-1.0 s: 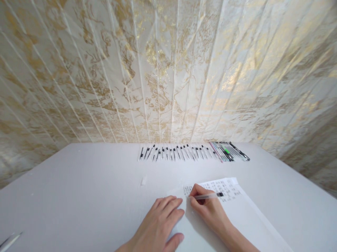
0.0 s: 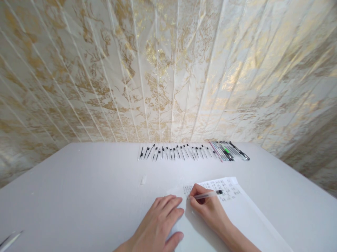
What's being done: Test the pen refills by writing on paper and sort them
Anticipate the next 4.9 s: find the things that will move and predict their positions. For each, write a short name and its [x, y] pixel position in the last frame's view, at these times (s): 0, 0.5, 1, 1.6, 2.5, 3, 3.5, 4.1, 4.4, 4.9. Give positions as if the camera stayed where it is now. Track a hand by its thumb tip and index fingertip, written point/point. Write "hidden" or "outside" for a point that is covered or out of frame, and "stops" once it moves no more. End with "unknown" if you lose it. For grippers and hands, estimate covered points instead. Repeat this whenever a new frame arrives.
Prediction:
clear pen with black end: [205, 195] [206, 195] [209, 195] [212, 193] [191, 185] [218, 148] [245, 150] [250, 151] stops
clear pen cap: [144, 179] [144, 179] [144, 179] [147, 181] [173, 196] hidden hidden hidden hidden hidden
white paper with handwriting: [232, 218] [232, 218] [232, 218] [232, 218] [232, 218] [232, 218] [232, 218] [232, 218] [216, 212] [204, 204]
left hand: [181, 237]/[186, 216] [181, 236]/[186, 217] [181, 237]/[186, 217] [143, 182]/[145, 183] [174, 199]/[175, 206] [175, 208]/[180, 202] [176, 208]/[180, 210] [177, 214]/[180, 211] [182, 228]/[181, 199] [172, 209]/[173, 186]
right hand: [193, 199]/[194, 204] [193, 201]/[194, 204] [194, 197]/[197, 202] [193, 189]/[191, 189] [176, 193]/[177, 196] [213, 158]/[216, 164] [244, 146]/[245, 145] [221, 157]/[217, 153] [205, 195]/[202, 183] [201, 167]/[198, 161]

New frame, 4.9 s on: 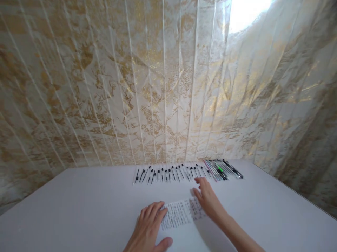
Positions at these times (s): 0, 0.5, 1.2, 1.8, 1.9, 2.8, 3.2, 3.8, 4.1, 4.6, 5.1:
white paper with handwriting: [195, 230] [182, 226] stops
clear pen barrel: [134, 176] [134, 176] [128, 177] [170, 210] [166, 215] [175, 211] [175, 222] stops
black pen refill: [137, 176] [137, 176] [131, 177] [171, 227] [176, 211] [174, 212] hidden hidden hidden hidden hidden
black pen end plug: [137, 178] [137, 178] [137, 178] [137, 178] [137, 178] [137, 178] [135, 178] [154, 185] [166, 192] [166, 197] [168, 196]
left hand: [168, 242]/[168, 213] [137, 175]/[136, 173] [133, 178]/[130, 178] [175, 219]/[166, 228] [171, 216]/[164, 228] [173, 223]/[167, 235] [137, 181]/[140, 178] [156, 187]/[156, 185] [168, 194]/[168, 191] [168, 195]/[166, 197] [169, 196]/[171, 193]
right hand: [195, 190]/[192, 183] [174, 213]/[171, 209] [175, 217]/[170, 212] [174, 201]/[177, 211] [182, 190]/[184, 200] [170, 215]/[169, 205] [178, 195]/[176, 210] [170, 209]/[168, 207] [169, 211]/[171, 211] [170, 211]/[170, 213] [169, 210]/[173, 216]

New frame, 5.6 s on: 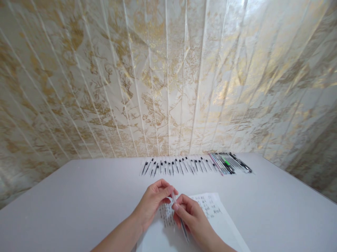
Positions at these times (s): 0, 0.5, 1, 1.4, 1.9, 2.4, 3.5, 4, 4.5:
left hand: [175, 187]/[171, 192] [174, 186]/[176, 192] [174, 186]/[173, 193] [174, 187]/[170, 194] [173, 184]/[178, 187] [174, 185]/[178, 186] [175, 187]/[174, 194] stops

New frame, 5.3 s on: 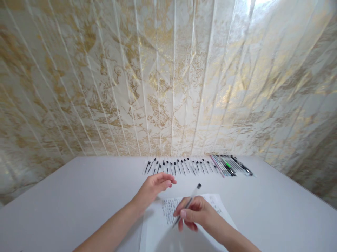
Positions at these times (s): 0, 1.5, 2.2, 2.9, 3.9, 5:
clear pen barrel: [186, 206] [184, 222] [183, 222] [184, 222] [189, 211] [185, 211]
black pen end plug: [199, 186] [198, 220] [197, 218] [197, 218] [206, 213] [203, 208]
clear pen cap: hidden hidden hidden hidden [145, 158] [167, 214]
left hand: [171, 182]/[174, 183] [163, 209]/[166, 210] [163, 210]/[165, 210] [163, 208]/[165, 210] [148, 161]/[145, 159] [167, 216]/[168, 219]
right hand: [180, 211]/[176, 219] [171, 223]/[176, 231] [171, 224]/[176, 230] [172, 226]/[177, 230] [175, 207]/[175, 211] [174, 214]/[171, 216]

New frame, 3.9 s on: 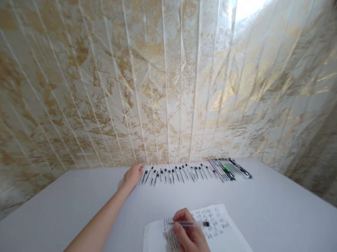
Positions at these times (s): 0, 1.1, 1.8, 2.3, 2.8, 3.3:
clear pen barrel: [189, 223] [184, 225] [203, 207] [237, 201] stops
black pen end plug: [206, 224] [202, 220] [199, 192] [224, 183] stops
clear pen cap: [142, 167] [165, 229] [208, 225] [249, 219] stops
left hand: [145, 169]/[142, 167] [166, 232]/[167, 235] outside/[173, 216] outside/[173, 224] [156, 213]/[156, 202] [143, 174]/[140, 171]
right hand: [174, 220]/[174, 224] [173, 228]/[171, 230] [201, 206]/[206, 215] [237, 197]/[240, 204] [227, 188]/[232, 194] [182, 213]/[181, 216]

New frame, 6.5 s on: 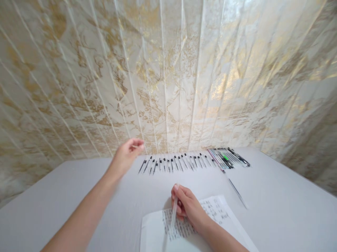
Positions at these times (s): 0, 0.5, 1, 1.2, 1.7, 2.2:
clear pen barrel: [173, 214] [171, 213] [169, 215] [170, 214] [172, 217] [167, 230]
black pen refill: [141, 167] [143, 170] [145, 173] [141, 174] [136, 186] [140, 175]
black pen end plug: [145, 161] [143, 163] [142, 165] [141, 165] [135, 177] [137, 175]
right hand: [174, 185]/[174, 200] [173, 186]/[172, 201] [172, 186]/[171, 201] [172, 186]/[172, 200] [169, 188]/[172, 203] [156, 213]/[167, 225]

